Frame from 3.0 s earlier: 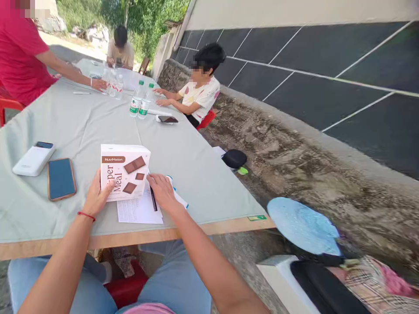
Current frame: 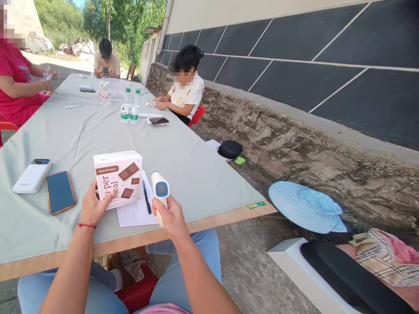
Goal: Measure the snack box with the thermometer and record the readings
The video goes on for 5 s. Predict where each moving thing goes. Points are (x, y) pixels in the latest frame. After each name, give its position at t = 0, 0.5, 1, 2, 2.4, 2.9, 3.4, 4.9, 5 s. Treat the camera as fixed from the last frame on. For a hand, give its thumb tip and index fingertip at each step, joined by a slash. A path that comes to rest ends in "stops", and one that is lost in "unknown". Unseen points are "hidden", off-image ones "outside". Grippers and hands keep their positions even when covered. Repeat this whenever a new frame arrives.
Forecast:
white and brown snack box: (118, 179) (94, 165) (99, 170) stops
white and blue infrared thermometer: (160, 191) (176, 190) (162, 188) (168, 196) stops
black pen: (147, 197) (147, 197) (147, 197) (160, 214) (166, 212) (165, 214) (160, 215) stops
left hand: (114, 190)/(104, 182) (102, 185)/(81, 178) (104, 192)/(100, 190) (133, 218)/(132, 210) (135, 217)/(138, 215) stops
right hand: (153, 199)/(155, 206) (168, 197)/(169, 204) (161, 197)/(163, 189) (151, 210)/(150, 205) (152, 210)/(152, 210) (148, 214)/(148, 214) (146, 216)/(145, 217) stops

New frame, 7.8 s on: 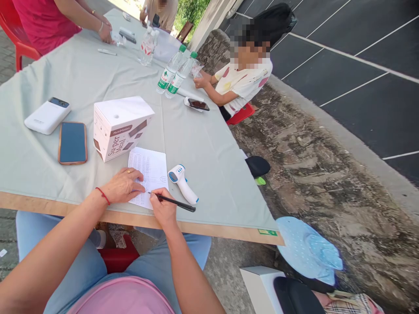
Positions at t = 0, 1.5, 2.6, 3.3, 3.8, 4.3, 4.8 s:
white and brown snack box: (122, 127) (122, 127) (145, 153) stops
white and blue infrared thermometer: (182, 183) (182, 183) (191, 176) (163, 167) stops
black pen: (173, 201) (161, 202) (161, 189) stops
left hand: (140, 191)/(143, 193) (116, 156)/(102, 141) (128, 159)/(123, 144) (133, 165)/(129, 146) (132, 165)/(129, 146) (133, 166)/(129, 145) (131, 165)/(125, 147)
right hand: (153, 194)/(152, 197) (161, 187)/(156, 178) (182, 180)/(183, 176) (151, 174)/(146, 182) (151, 174)/(144, 176) (152, 175)/(146, 177) (153, 174)/(149, 181)

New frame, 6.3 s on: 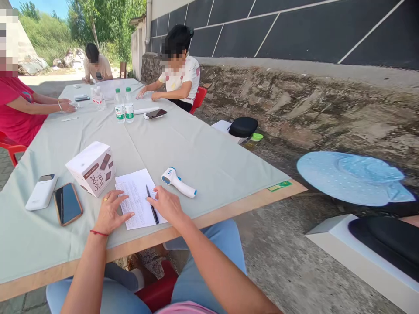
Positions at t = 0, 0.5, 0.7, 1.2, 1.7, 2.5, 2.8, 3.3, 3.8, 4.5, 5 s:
black pen: (152, 205) (166, 214) (169, 215) (169, 214) (168, 215) (168, 216) (168, 215) (168, 215) (171, 216) (161, 214) (154, 214)
left hand: (133, 212)/(128, 197) (137, 215)/(129, 194) (138, 216)/(128, 194) (140, 218)/(129, 196) (141, 219)/(130, 196) (141, 218)/(130, 196) (141, 218)/(129, 196) (141, 218)/(129, 196) (142, 219)/(129, 196) (136, 212)/(128, 197) unknown
right hand: (151, 197)/(153, 191) (154, 206)/(152, 202) (155, 208)/(148, 203) (150, 216)/(150, 218) (150, 217)/(149, 218) (150, 216)/(150, 219) (150, 216)/(150, 219) (151, 216)/(150, 218) (153, 216)/(152, 218) (157, 205)/(147, 197) (150, 204)/(142, 197)

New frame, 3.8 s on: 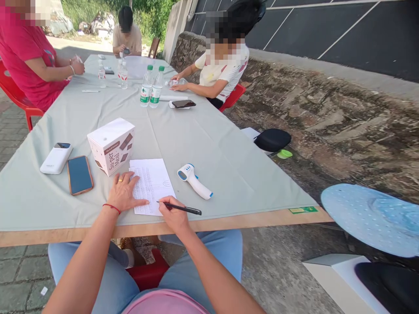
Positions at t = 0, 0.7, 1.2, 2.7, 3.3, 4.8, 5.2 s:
white and brown snack box: (111, 146) (111, 146) hidden (133, 160) (134, 157) stops
white and blue infrared thermometer: (193, 180) (193, 180) (193, 180) (165, 173) (148, 166) (202, 201) (202, 200)
black pen: (179, 208) (169, 204) (161, 202) (169, 192) stops
right hand: (161, 203)/(159, 205) (167, 194)/(158, 184) (158, 192)/(151, 183) (159, 188)/(159, 187) (142, 173)/(144, 181) (187, 213)/(186, 211) (186, 214)/(185, 213)

